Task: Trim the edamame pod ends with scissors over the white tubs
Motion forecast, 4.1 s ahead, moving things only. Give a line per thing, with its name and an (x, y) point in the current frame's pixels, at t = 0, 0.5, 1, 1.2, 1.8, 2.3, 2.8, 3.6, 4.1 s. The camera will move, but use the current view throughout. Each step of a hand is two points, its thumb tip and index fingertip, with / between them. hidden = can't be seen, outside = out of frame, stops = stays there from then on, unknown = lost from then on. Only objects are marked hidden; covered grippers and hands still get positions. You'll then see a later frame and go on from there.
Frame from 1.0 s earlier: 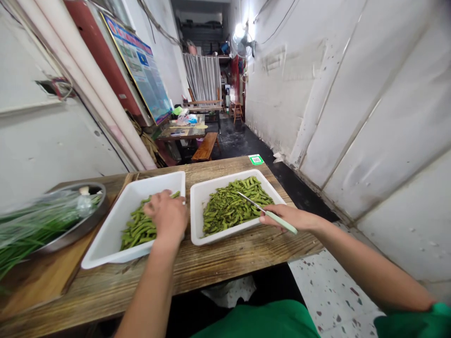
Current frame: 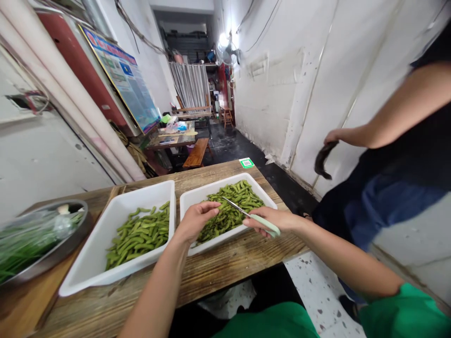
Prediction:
green edamame pod: (217, 206) (224, 210) (222, 208) (222, 206) (227, 213) hidden hidden hidden hidden
left hand: (222, 211)/(222, 206) (227, 215)/(229, 209) (226, 208)/(224, 207) (223, 205)/(219, 203) (231, 208)/(228, 209) (160, 217)/(157, 215) (212, 200)/(215, 199) (225, 204)/(225, 202) (230, 207)/(227, 207)
right hand: (243, 223)/(256, 228) (242, 228)/(255, 228) (244, 221)/(255, 228) (243, 221)/(254, 230) (238, 229)/(253, 230) (252, 218)/(260, 224) (252, 221)/(259, 225) (246, 220)/(258, 225) (238, 218)/(251, 226)

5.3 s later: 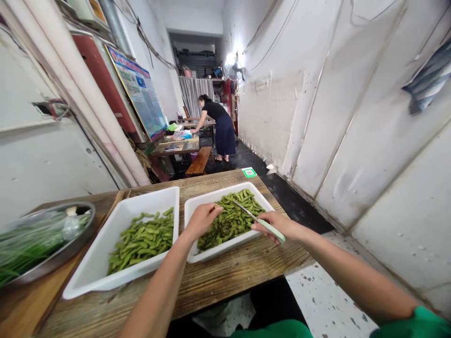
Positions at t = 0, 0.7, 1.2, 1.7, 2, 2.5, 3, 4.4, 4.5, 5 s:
scissors with pale green handles: (258, 221) (255, 222) (252, 230) (260, 218) (260, 219) (261, 218) (258, 224) (264, 223) stops
green edamame pod: hidden hidden hidden hidden hidden (232, 201) (235, 211) hidden hidden hidden
left hand: (224, 210)/(226, 214) (235, 214)/(235, 218) (237, 222)/(233, 231) (209, 213)/(213, 210) (231, 206)/(233, 208) (235, 203)/(235, 201) (238, 215)/(239, 212) (188, 216)/(189, 212) (207, 218)/(208, 219) (225, 210)/(224, 210)
right hand: (251, 226)/(262, 229) (248, 231)/(257, 234) (244, 239)/(261, 242) (254, 225)/(264, 231) (253, 225)/(262, 230) (254, 228)/(261, 229) (252, 233)/(261, 235) (259, 228)/(266, 234) (258, 227)/(266, 233) (255, 228)/(263, 234)

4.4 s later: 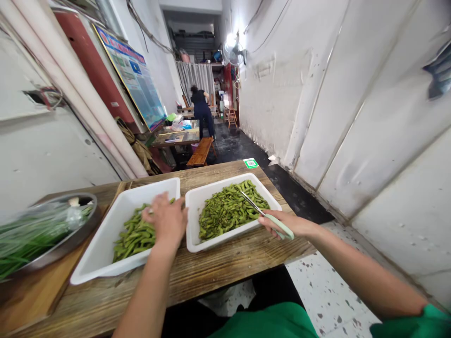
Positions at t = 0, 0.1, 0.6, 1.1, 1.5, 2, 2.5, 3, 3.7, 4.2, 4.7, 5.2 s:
scissors with pale green handles: (265, 215) (264, 213) (262, 215) (252, 213) (250, 214) (255, 219) (251, 217) (251, 217) (270, 212) (267, 211) (249, 191) (245, 200)
green edamame pod: hidden hidden (221, 199) (225, 199) (227, 201) (229, 207) (228, 202) (228, 205) hidden hidden hidden hidden
left hand: (187, 208)/(188, 204) (206, 210)/(208, 211) (225, 202)/(224, 202) (228, 200)/(230, 199) (231, 203)/(233, 204) (232, 209)/(233, 212) (230, 200)/(227, 201) (231, 202)/(231, 204) (228, 199)/(229, 200) (233, 205)/(232, 205) (234, 189)/(236, 187) (232, 191)/(233, 195)
right hand: (259, 220)/(267, 226) (258, 219)/(266, 226) (255, 221)/(263, 226) (244, 217)/(256, 225) (241, 220)/(255, 225) (247, 228)/(259, 228) (243, 218)/(249, 230) (241, 224)/(256, 230) (263, 217)/(270, 225) (259, 216)/(264, 219) (243, 200)/(250, 195) (239, 209)/(247, 207)

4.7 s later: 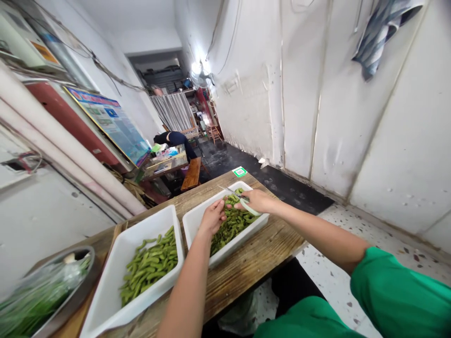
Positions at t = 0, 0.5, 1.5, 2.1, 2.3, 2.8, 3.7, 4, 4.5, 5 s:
scissors with pale green handles: (240, 200) (238, 209) (251, 211) (245, 209) (248, 211) (257, 210) (249, 208) stops
green edamame pod: (223, 202) (219, 207) (223, 207) (228, 207) (228, 210) hidden hidden hidden hidden hidden
left hand: (226, 201)/(228, 199) (225, 204)/(227, 208) (226, 207)/(227, 204) (229, 206)/(227, 206) (230, 210)/(228, 209) (227, 210)/(228, 208) (233, 203)/(234, 206) (235, 206)/(235, 210) (229, 203)/(227, 205) (233, 206)/(233, 205)
right hand: (235, 210)/(242, 203) (234, 219)/(242, 215) (243, 218)/(259, 221) (235, 216)/(247, 219) (241, 222)/(256, 221) (251, 219)/(264, 219) (239, 215)/(255, 218) (243, 219)/(256, 217) (242, 212)/(256, 218) (241, 218)/(255, 217)

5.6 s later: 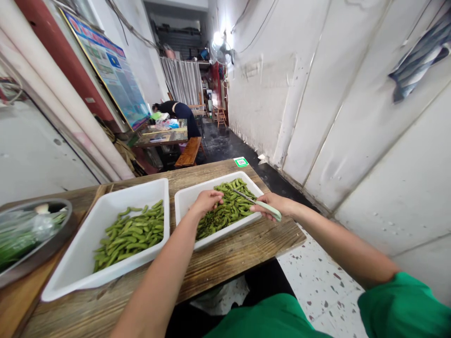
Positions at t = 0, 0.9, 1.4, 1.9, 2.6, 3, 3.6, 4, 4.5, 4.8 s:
scissors with pale green handles: (256, 203) (250, 202) (250, 205) (249, 200) (244, 199) (244, 199) (252, 202) stops
green edamame pod: hidden (225, 195) (227, 197) (220, 187) (224, 189) (223, 189) hidden hidden hidden hidden
left hand: (223, 199)/(222, 199) (229, 197)/(228, 197) (231, 200)/(228, 204) (222, 186)/(219, 187) (224, 187)/(220, 188) (225, 188)/(222, 189) (224, 202)/(224, 199) (227, 199)/(224, 203) (234, 194)/(232, 191) (236, 198)/(236, 197)
right hand: (248, 211)/(261, 212) (242, 212)/(255, 214) (244, 215)/(256, 215) (242, 199)/(246, 213) (235, 200)/(241, 209) (235, 205)/(246, 211) (246, 209)/(256, 213) (249, 212)/(259, 214) (244, 205)/(255, 211) (244, 209)/(258, 212)

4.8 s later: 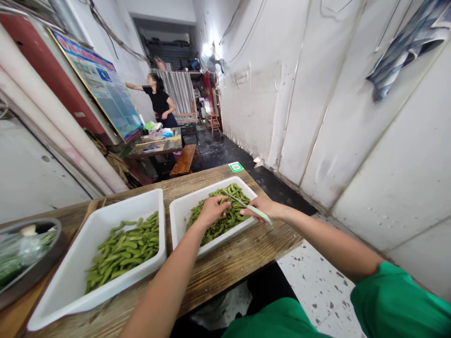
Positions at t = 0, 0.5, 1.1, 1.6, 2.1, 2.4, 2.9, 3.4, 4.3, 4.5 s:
scissors with pale green handles: (247, 207) (249, 211) (250, 204) (243, 205) (242, 206) (246, 209) (254, 206) (254, 207) (235, 205) (237, 202)
green edamame pod: (225, 200) (229, 209) (217, 195) (213, 195) (219, 197) (222, 200) hidden hidden hidden hidden
left hand: (231, 204)/(232, 203) (232, 212)/(232, 216) (224, 197)/(223, 193) (220, 193)/(218, 191) (225, 196)/(224, 194) (229, 199)/(229, 197) (217, 203)/(219, 204) (188, 209)/(189, 207) (219, 200)/(216, 201) (217, 199)/(214, 199)
right hand: (239, 215)/(253, 217) (242, 223)/(256, 220) (241, 207)/(249, 216) (236, 202)/(241, 215) (234, 206)/(241, 216) (236, 211)/(244, 222) (248, 210)/(252, 217) (249, 212)/(255, 217) (229, 216)/(237, 214) (228, 209)/(240, 214)

